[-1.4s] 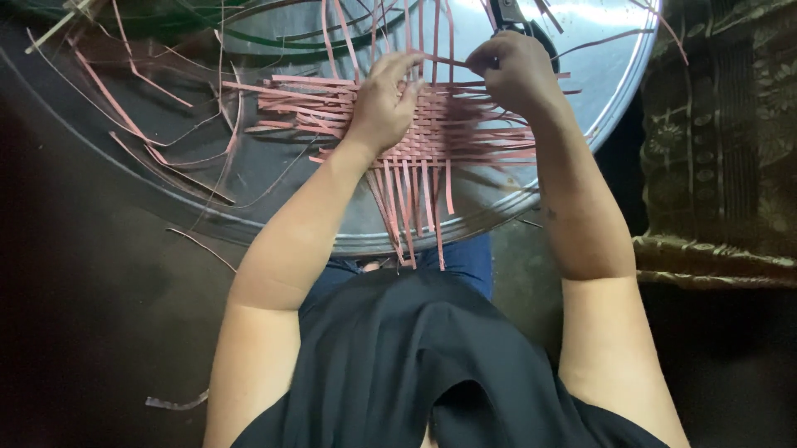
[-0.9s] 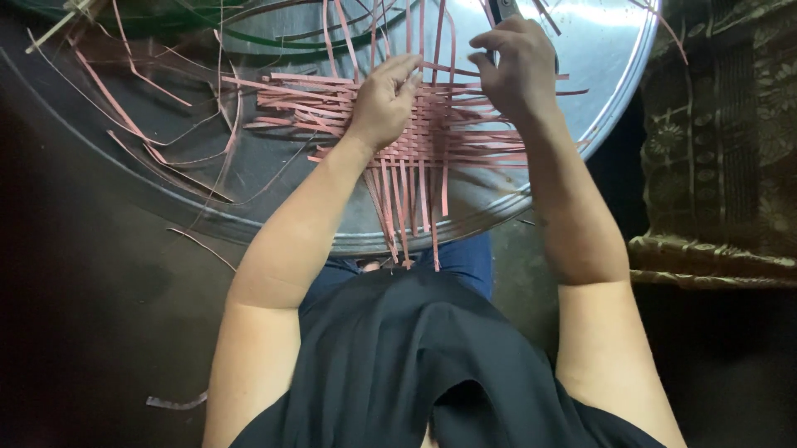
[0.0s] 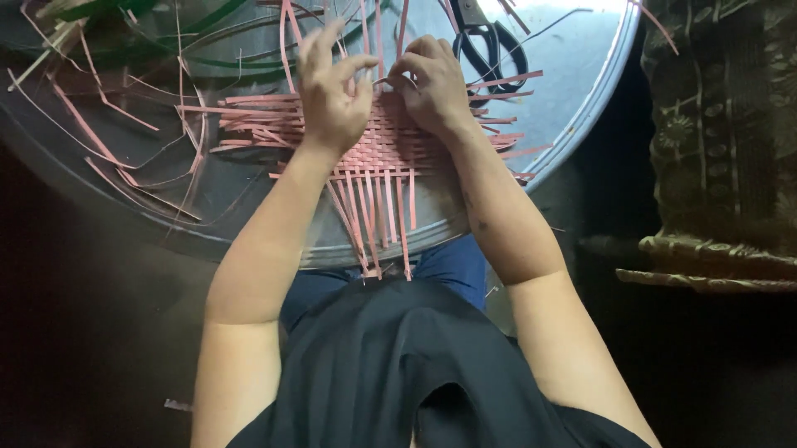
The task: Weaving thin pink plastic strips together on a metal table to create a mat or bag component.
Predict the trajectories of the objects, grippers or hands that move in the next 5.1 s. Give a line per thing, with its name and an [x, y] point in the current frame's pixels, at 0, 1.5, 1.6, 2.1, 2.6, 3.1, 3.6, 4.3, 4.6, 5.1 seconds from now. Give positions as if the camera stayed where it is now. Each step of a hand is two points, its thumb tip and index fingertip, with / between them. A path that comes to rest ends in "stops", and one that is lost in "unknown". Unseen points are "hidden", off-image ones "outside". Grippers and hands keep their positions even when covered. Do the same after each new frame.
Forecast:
woven pink plastic mat: [380, 137] [365, 138] [366, 138] [370, 140] [365, 144] stops
thin pink plastic strip: [471, 86] [487, 84] [488, 84] [492, 84] [466, 95] [453, 93] [442, 99] stops
left hand: [363, 74]/[375, 65] [371, 84]/[369, 86] [374, 82]/[370, 84] [371, 73]/[366, 92] [356, 82]/[354, 99] [341, 95]/[338, 107] [341, 90]/[337, 103] [328, 72]/[337, 81] [346, 71]/[334, 87] [345, 89]/[346, 96]
right hand: [390, 78]/[394, 77] [389, 74]/[397, 79] [389, 74]/[395, 78] [389, 78]/[394, 77] [376, 93]/[381, 85] [371, 97]/[381, 82] [360, 97]/[353, 80] [365, 91]/[361, 94] [369, 92]/[362, 89] [365, 88]/[368, 88]

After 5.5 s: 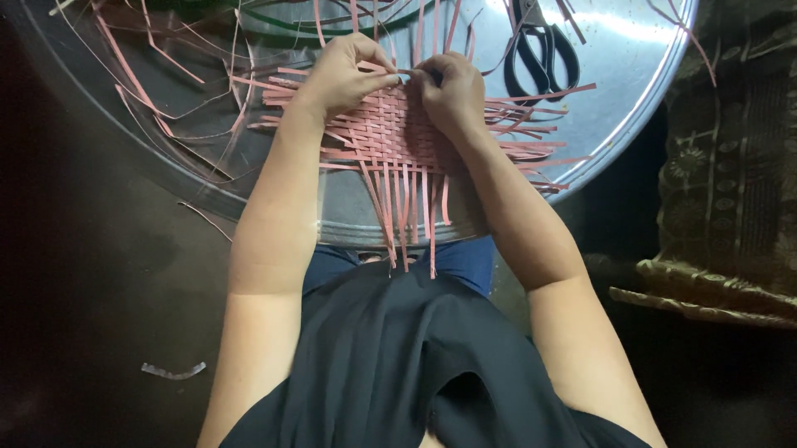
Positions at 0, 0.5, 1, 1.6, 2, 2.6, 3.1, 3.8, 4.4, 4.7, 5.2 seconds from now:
left hand: [400, 77]/[394, 77] [395, 75]/[381, 74] [359, 71]/[355, 81] [376, 69]/[364, 71] [384, 40]/[383, 35] [391, 51]/[367, 74] [374, 81]/[376, 84] [384, 92]/[382, 89] [358, 50]/[357, 44] [355, 73]/[368, 71] [354, 78]/[367, 77]
right hand: [415, 71]/[416, 73] [408, 74]/[411, 69] [409, 75]/[410, 63] [392, 81]/[386, 66] [391, 80]/[392, 70] [398, 77]/[398, 74] [404, 75]/[405, 80] [402, 76]/[402, 74] [400, 76]/[396, 70] [395, 75]/[392, 69] [406, 73]/[394, 63]

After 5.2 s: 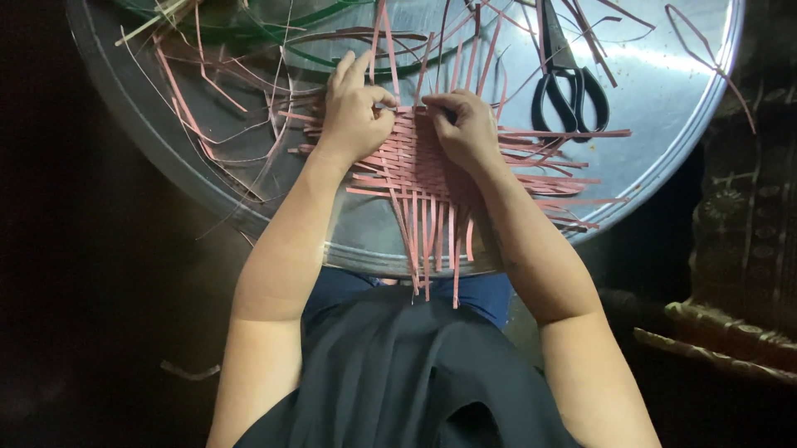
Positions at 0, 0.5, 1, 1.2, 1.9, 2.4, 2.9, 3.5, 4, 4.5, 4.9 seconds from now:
thin pink plastic strip: [513, 133] [515, 132] [516, 132] [516, 133] [513, 130] [509, 131] [507, 132] [506, 131] [501, 129] [480, 94] [480, 93]
left hand: [383, 111]/[396, 111] [406, 106]/[400, 109] [406, 106]/[389, 118] [405, 107]/[390, 118] [396, 111]/[388, 124] [389, 109]/[365, 118] [370, 103]/[368, 107] [368, 92]/[358, 101] [369, 95]/[361, 105] [372, 90]/[366, 102] [373, 90]/[377, 93]
right hand: [433, 109]/[423, 99] [428, 111]/[421, 102] [427, 111]/[420, 102] [425, 111]/[420, 102] [419, 112]/[416, 102] [421, 108]/[419, 97] [422, 111]/[422, 97] [426, 113]/[426, 90] [413, 113]/[421, 89] [396, 109]/[387, 99] [397, 109]/[390, 103]

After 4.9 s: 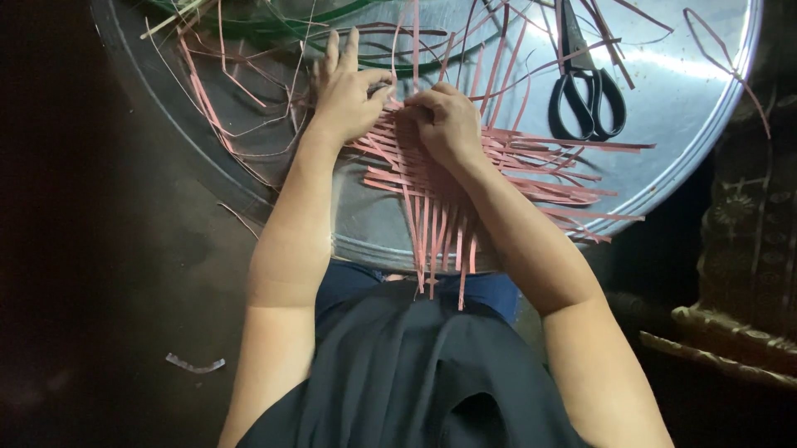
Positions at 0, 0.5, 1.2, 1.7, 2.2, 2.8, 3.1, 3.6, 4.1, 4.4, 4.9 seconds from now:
left hand: [391, 88]/[395, 92] [391, 103]/[385, 102] [391, 103]/[402, 91] [396, 109]/[397, 108] [397, 110]/[397, 108] [396, 83]/[385, 103] [393, 88]/[384, 109] [385, 96]/[372, 112] [377, 97]/[379, 100] [402, 92]/[400, 92] [411, 120]/[402, 108]
right hand: [415, 108]/[407, 101] [411, 103]/[410, 101] [414, 103]/[411, 97] [475, 93]/[479, 85] [433, 112]/[430, 110] [427, 119]/[429, 116] [429, 118]/[431, 117] [427, 115]/[427, 108] [426, 114]/[430, 104] [426, 111]/[428, 105] [439, 115]/[428, 105]

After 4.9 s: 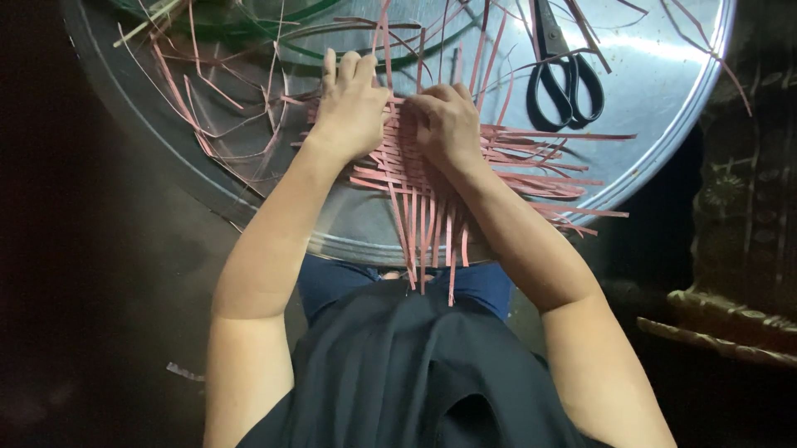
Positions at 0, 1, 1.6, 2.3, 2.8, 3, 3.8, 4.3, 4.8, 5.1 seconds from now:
woven pink plastic mat: [416, 148] [416, 149] [426, 153] [441, 153] [445, 159] [443, 158] [432, 149] stops
thin pink plastic strip: [474, 92] [470, 92] [452, 98] [475, 91] [478, 91] [475, 92] [463, 85] [460, 88] [462, 102] [459, 101]
left hand: [391, 117]/[381, 105] [396, 122]/[404, 87] [427, 152]/[412, 113] [429, 150]/[414, 106] [470, 162]/[458, 106] [513, 195]/[494, 137] [485, 171]/[452, 103] [488, 171]/[444, 102] stops
right hand: [417, 110]/[406, 101] [420, 106]/[413, 90] [447, 95]/[441, 77] [506, 75]/[498, 60] [541, 64]/[537, 51] [533, 63]/[529, 54] [519, 76]/[498, 38] [509, 68]/[503, 54] [528, 103]/[495, 106] [528, 99]/[498, 103]

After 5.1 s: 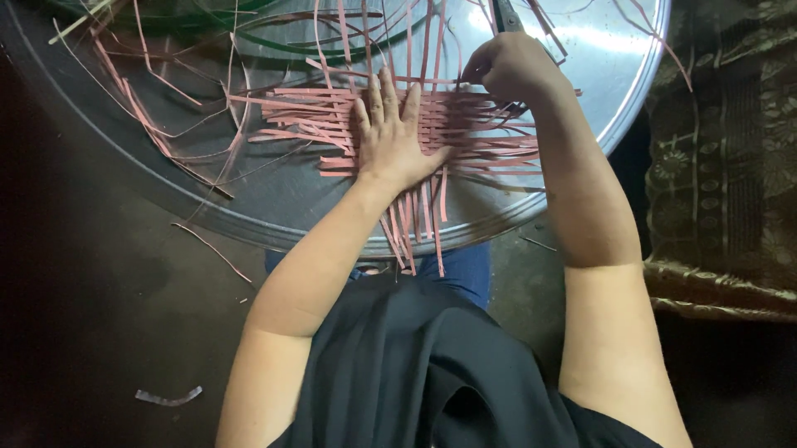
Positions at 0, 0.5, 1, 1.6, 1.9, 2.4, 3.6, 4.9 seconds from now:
thin pink plastic strip: [426, 81] [419, 78] [413, 78] [414, 79] [413, 81] [411, 83] [414, 85] [407, 88]
left hand: [458, 147]/[413, 78] [458, 148]/[414, 79] [455, 149]/[415, 80] [452, 133]/[396, 71] [420, 122]/[391, 57] [419, 115]/[379, 60] [410, 115]/[386, 75] [408, 116]/[386, 75]
right hand: [492, 75]/[464, 81] [473, 82]/[472, 79] [493, 79]/[463, 75] [495, 80]/[462, 82] [501, 86]/[462, 82] [490, 89]/[457, 85] [412, 100]/[409, 82] [414, 99]/[409, 86]

